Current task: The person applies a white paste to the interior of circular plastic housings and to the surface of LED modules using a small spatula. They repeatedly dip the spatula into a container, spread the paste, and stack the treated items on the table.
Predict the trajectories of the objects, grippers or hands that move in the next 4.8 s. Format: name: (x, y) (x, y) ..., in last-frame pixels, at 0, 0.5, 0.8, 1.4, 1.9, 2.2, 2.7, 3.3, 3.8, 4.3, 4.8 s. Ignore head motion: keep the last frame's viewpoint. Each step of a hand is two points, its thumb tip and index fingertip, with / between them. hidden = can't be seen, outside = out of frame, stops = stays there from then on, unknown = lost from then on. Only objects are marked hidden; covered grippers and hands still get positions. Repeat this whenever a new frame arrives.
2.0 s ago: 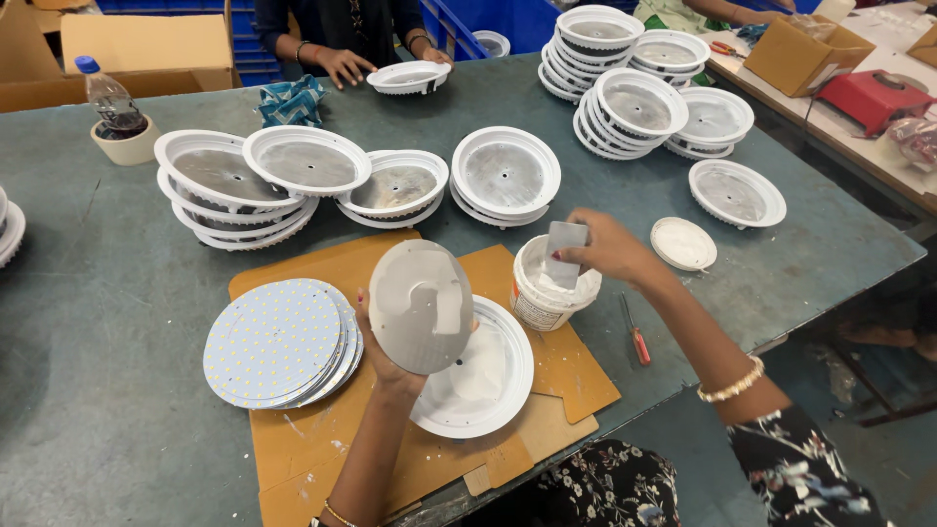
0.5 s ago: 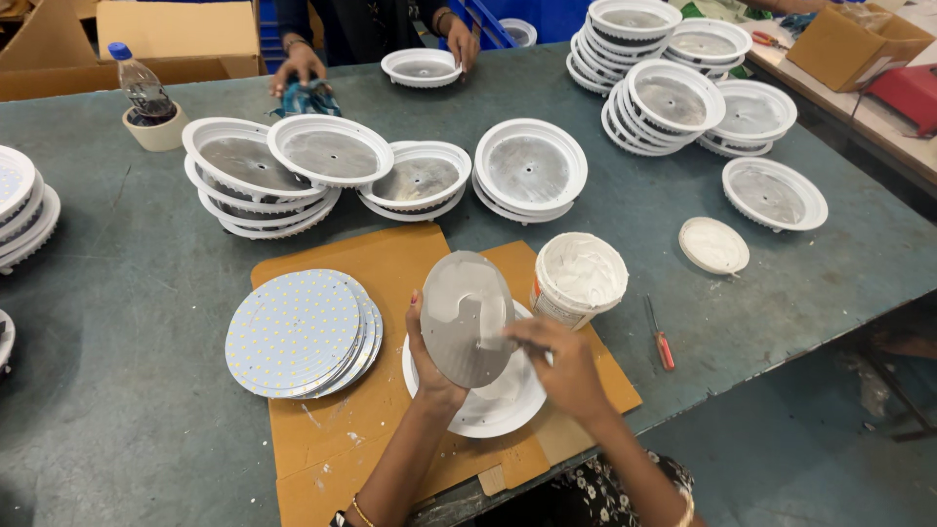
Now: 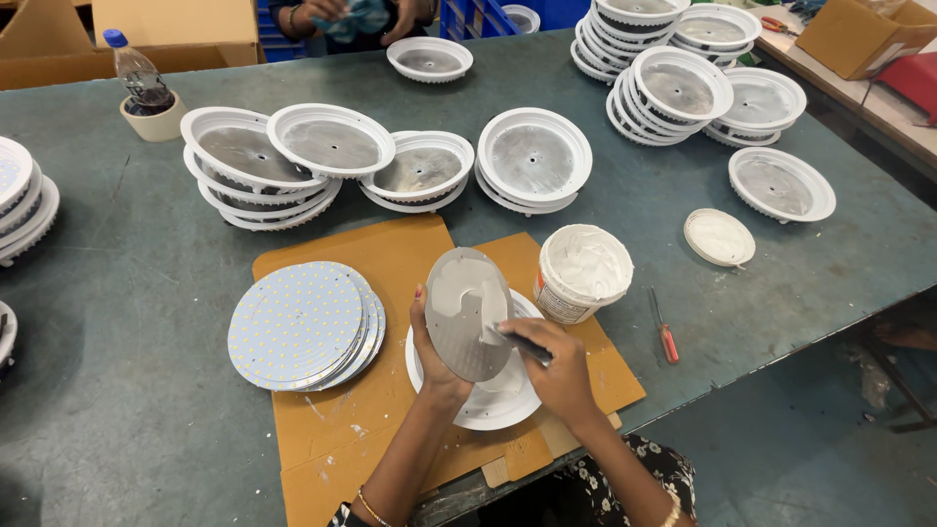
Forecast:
small flat metal spatula: (512, 340) (510, 336) (504, 351) (479, 336) (492, 301) (500, 384) (492, 347) (512, 365) (523, 324) (530, 282) (520, 320)
round LED board with metal back: (468, 315) (468, 308) (467, 306) (471, 313) (482, 322) (476, 323) (474, 321) (469, 321) (479, 321) (493, 322) (488, 319)
left hand: (415, 290)/(464, 271) (437, 306)/(458, 290) (451, 313)/(459, 264) (423, 305)/(464, 293) (437, 301)/(476, 290) (429, 305)/(468, 289) (427, 299)/(469, 283) (421, 300)/(466, 281) (428, 298)/(474, 281) (457, 307)/(492, 295) (446, 297)/(483, 290)
right hand: (525, 346)/(506, 324) (505, 342)/(496, 321) (495, 350)/(490, 347) (486, 343)/(462, 316) (509, 314)/(488, 289) (507, 388)/(485, 356) (506, 357)/(488, 332) (508, 368)/(493, 350) (535, 338)/(514, 306) (520, 277)/(522, 274) (518, 327)/(502, 300)

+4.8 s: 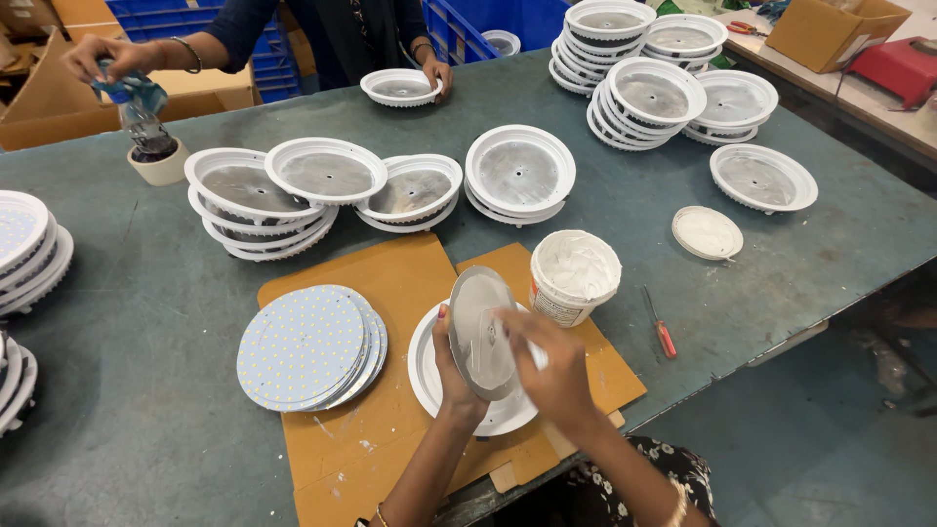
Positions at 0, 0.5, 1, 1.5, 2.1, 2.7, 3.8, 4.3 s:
small flat metal spatula: (511, 329) (506, 410) (508, 385) (629, 340) (640, 344) (633, 333) (620, 348) (625, 343)
round LED board with metal back: (485, 332) (478, 336) (462, 333) (495, 346) (496, 362) (38, 466) outside outside
round white lamp housing: (479, 365) (479, 365) (479, 365) (479, 365) (496, 362) (38, 467) outside outside
left hand: (442, 314)/(478, 305) (419, 309)/(473, 293) (397, 316)/(447, 291) (528, 385)/(505, 327) (455, 386)/(441, 371) outside outside outside
right hand: (509, 336)/(491, 311) (524, 411)/(485, 387) (527, 410)/(499, 373) (629, 347)/(627, 330) (643, 349)/(639, 334) (635, 344)/(630, 324) (636, 332)/(635, 311) (625, 348)/(624, 330)

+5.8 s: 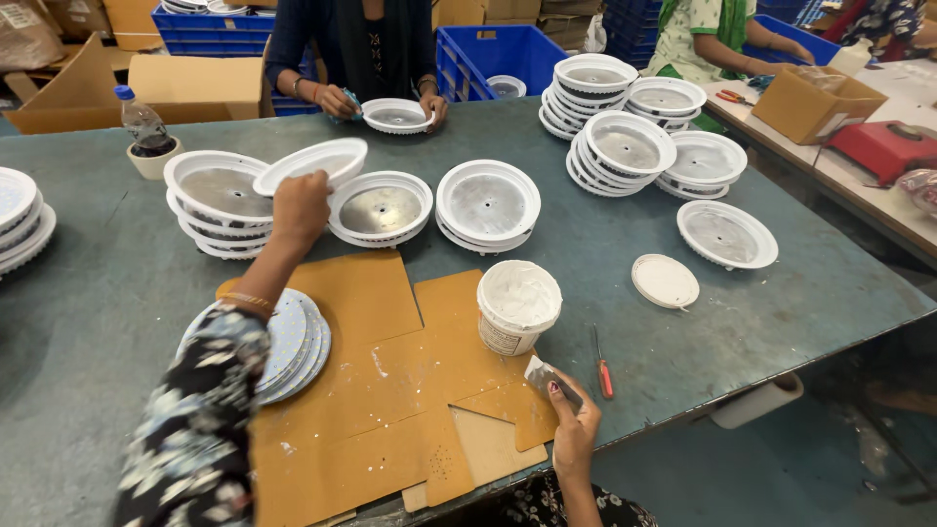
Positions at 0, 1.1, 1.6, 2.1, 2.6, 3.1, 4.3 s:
small flat metal spatula: (549, 382) (603, 352) (505, 298) (514, 280) (517, 274) (509, 302) (510, 278)
round white lamp housing: (310, 167) (420, 411) (412, 415) (413, 415) (402, 395) stops
left hand: (328, 190)/(329, 189) (388, 350)/(372, 364) (371, 359)/(354, 364) (372, 363)/(354, 378) (364, 343)/(346, 364) stops
right hand: (552, 386)/(548, 370) (600, 353)/(609, 332) (513, 306)/(496, 306) (514, 285)/(502, 285) (518, 280)/(505, 275) (515, 305)/(501, 304) (493, 274)/(502, 269)

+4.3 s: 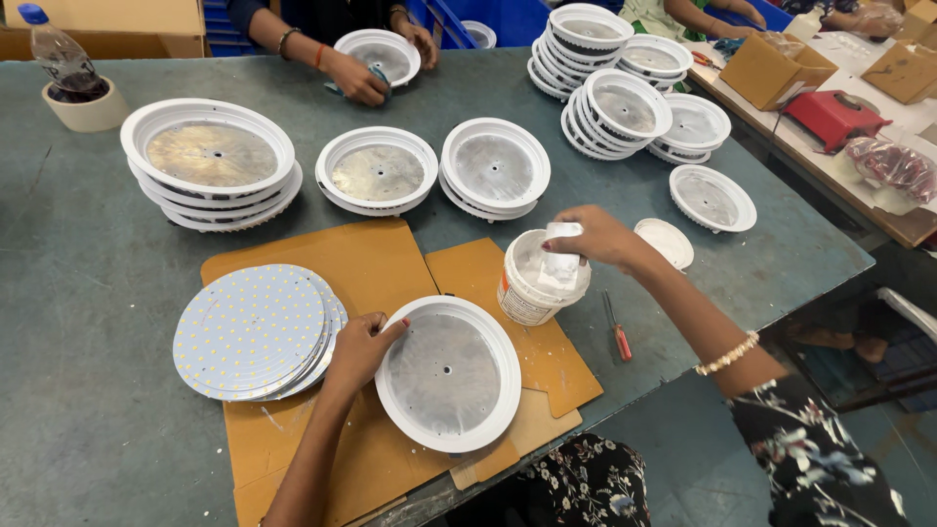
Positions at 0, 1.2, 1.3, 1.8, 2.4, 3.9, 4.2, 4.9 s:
small flat metal spatula: (561, 253) (472, 374) (475, 382) (523, 339) (504, 368) (515, 451) (527, 364) (503, 365)
round white lamp housing: (448, 373) (453, 376) (453, 378) (498, 394) (506, 386) (519, 396) (514, 396) (506, 394)
left hand: (406, 323)/(385, 348) (408, 314)/(383, 351) (411, 315)/(384, 351) (476, 339)/(456, 371) (489, 319)/(472, 349) (492, 348)/(480, 385) (483, 346)/(470, 383) (467, 346)/(456, 382)
right hand: (546, 250)/(550, 244) (494, 410)/(469, 374) (492, 409)/(471, 377) (513, 338)/(511, 345) (506, 387)/(489, 359) (511, 452)/(500, 443) (532, 373)/(517, 349) (513, 378)/(492, 354)

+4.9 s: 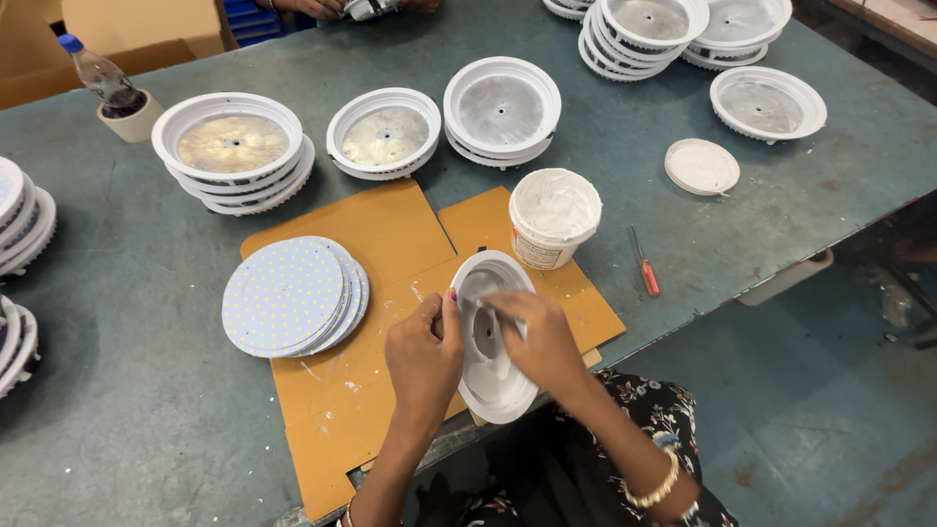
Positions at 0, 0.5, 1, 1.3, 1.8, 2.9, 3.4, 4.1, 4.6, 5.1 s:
small flat metal spatula: (495, 309) (511, 302) (536, 316) (506, 297) (530, 289) (472, 353) (526, 335) (504, 297) (505, 287) (509, 320)
left hand: (449, 293)/(445, 328) (451, 293)/(446, 330) (450, 292)/(445, 330) (451, 296)/(447, 331) (458, 302)/(453, 333) (442, 279)/(438, 310) (446, 284)/(440, 321) (448, 305)/(449, 334) (441, 308)/(441, 343) (436, 307)/(435, 341)
right hand: (506, 320)/(482, 299) (520, 320)/(504, 300) (532, 324)/(521, 303) (521, 324)/(515, 299) (519, 288)/(528, 288) (504, 376)/(465, 352) (536, 347)/(523, 328) (525, 321)/(510, 291) (516, 308)/(502, 284) (520, 342)/(505, 320)

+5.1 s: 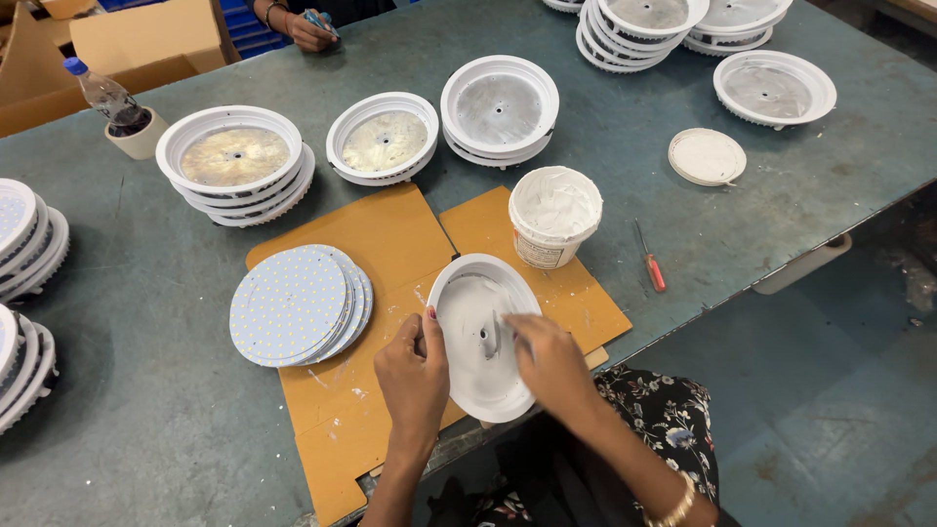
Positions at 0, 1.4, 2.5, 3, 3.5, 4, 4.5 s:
small flat metal spatula: (505, 324) (537, 318) (539, 317) (537, 320) (575, 219) (551, 225) (558, 195)
round white lamp housing: (486, 338) (467, 340) stops
round LED board with metal back: (290, 305) (295, 292) (292, 288) (306, 288) (385, 269) (369, 275) (347, 279)
left hand: (430, 314)/(430, 348) (335, 293)/(271, 271) (315, 307)/(320, 267) (308, 265)/(288, 240) (316, 279)/(368, 241) (320, 274)/(383, 239) (312, 279)/(396, 231)
right hand: (517, 346)/(502, 323) (541, 325)/(531, 311) (539, 321)/(530, 310) (538, 325)/(530, 312) (578, 231)/(575, 213) (563, 235)/(553, 229) (559, 204)/(554, 185)

